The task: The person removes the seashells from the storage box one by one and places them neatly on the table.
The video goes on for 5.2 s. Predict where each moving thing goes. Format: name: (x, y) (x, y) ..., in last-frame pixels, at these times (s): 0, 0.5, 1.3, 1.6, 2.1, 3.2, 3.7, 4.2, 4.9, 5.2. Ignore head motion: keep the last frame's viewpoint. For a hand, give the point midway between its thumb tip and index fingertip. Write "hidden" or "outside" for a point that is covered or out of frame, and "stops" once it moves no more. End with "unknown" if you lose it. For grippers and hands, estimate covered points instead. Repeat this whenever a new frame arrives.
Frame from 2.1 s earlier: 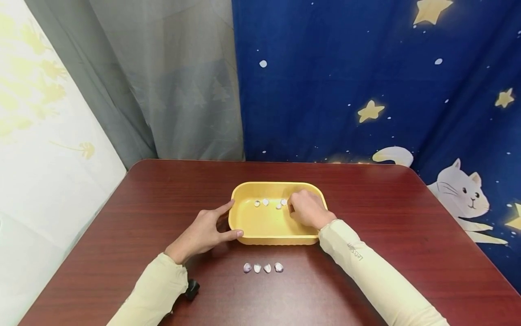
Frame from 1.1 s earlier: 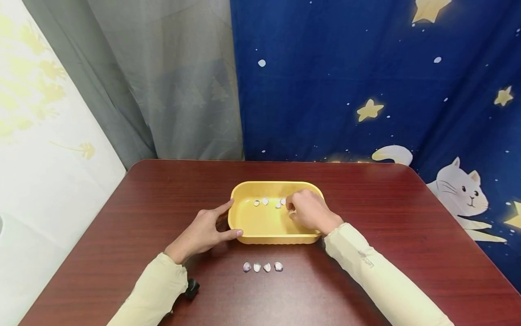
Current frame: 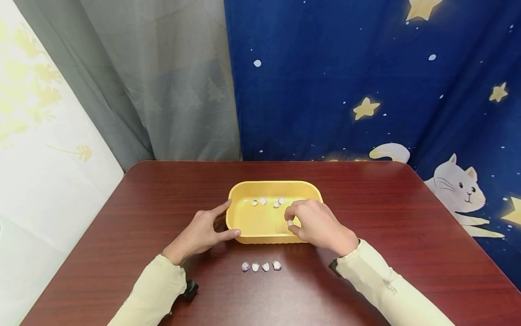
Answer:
small cream-white seashell: (290, 223) (293, 227) (289, 250) (290, 262) stops
right hand: (286, 224) (288, 230) (285, 252) (289, 265) (289, 268) (276, 244) (275, 224) (272, 216) (279, 215) (283, 214)

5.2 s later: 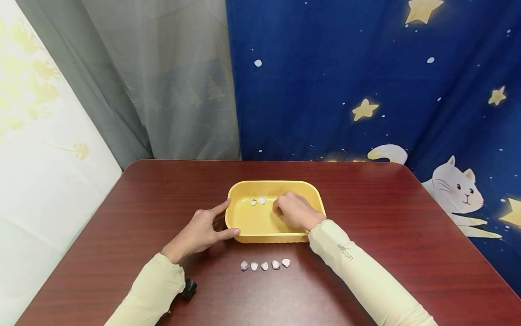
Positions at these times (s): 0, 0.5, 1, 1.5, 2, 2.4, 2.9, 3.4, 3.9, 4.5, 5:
small white seashell with gray edge: hidden hidden hidden (280, 218) (269, 226) (256, 249) (247, 270) (246, 276) stops
right hand: (282, 212) (279, 217) (280, 217) (276, 220) (265, 230) (250, 251) (246, 273) (241, 279) (240, 277) (249, 240) (268, 217)

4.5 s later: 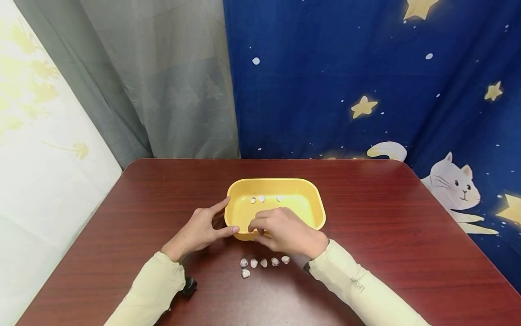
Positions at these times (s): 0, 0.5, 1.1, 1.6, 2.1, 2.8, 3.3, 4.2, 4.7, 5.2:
small bluish-white seashell: (279, 198) hidden hidden (280, 218) (279, 218) (276, 216) (272, 221) (263, 251) (258, 271) (257, 273)
right hand: (248, 238) (267, 215) (273, 206) (274, 216) (275, 219) (272, 218) (266, 225) (257, 254) (255, 275) (252, 278)

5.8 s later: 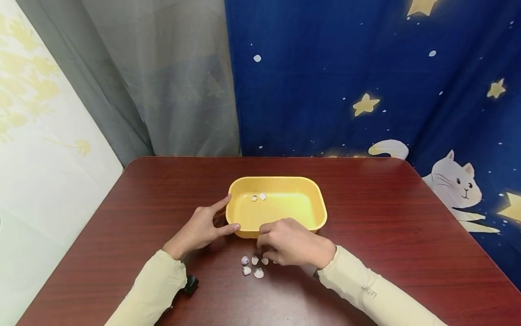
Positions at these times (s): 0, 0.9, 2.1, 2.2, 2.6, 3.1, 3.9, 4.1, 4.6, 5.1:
white oval seashell: (263, 197) hidden (269, 213) (270, 214) (270, 214) (272, 215) (274, 226) (272, 234) (272, 257) (272, 270)
right hand: (259, 254) (255, 206) (266, 219) (266, 220) (269, 220) (265, 216) (267, 232) (266, 240) (267, 260) (269, 275)

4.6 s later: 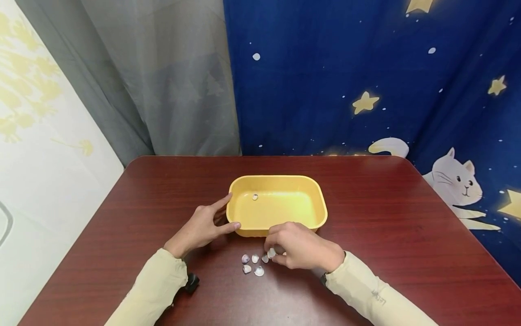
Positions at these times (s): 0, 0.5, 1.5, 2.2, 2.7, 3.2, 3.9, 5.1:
white oval seashell: (271, 254) (271, 266) stops
small white seashell with dark rim: (255, 197) (255, 197) (255, 197) hidden hidden hidden hidden (278, 218)
right hand: (266, 256) (267, 271) (260, 250) (252, 207) (251, 208) (255, 211) (262, 218) (273, 221)

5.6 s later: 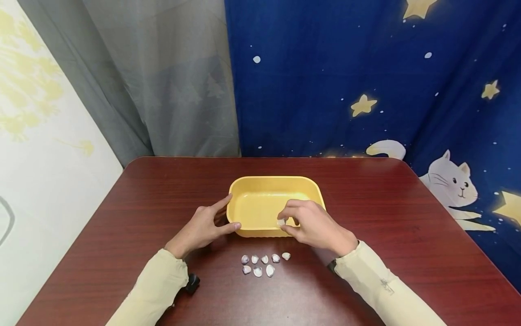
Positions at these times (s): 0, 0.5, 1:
small white seashell with dark rim: (281, 223) (284, 236) (284, 259)
right hand: (275, 226) (277, 239) (282, 263)

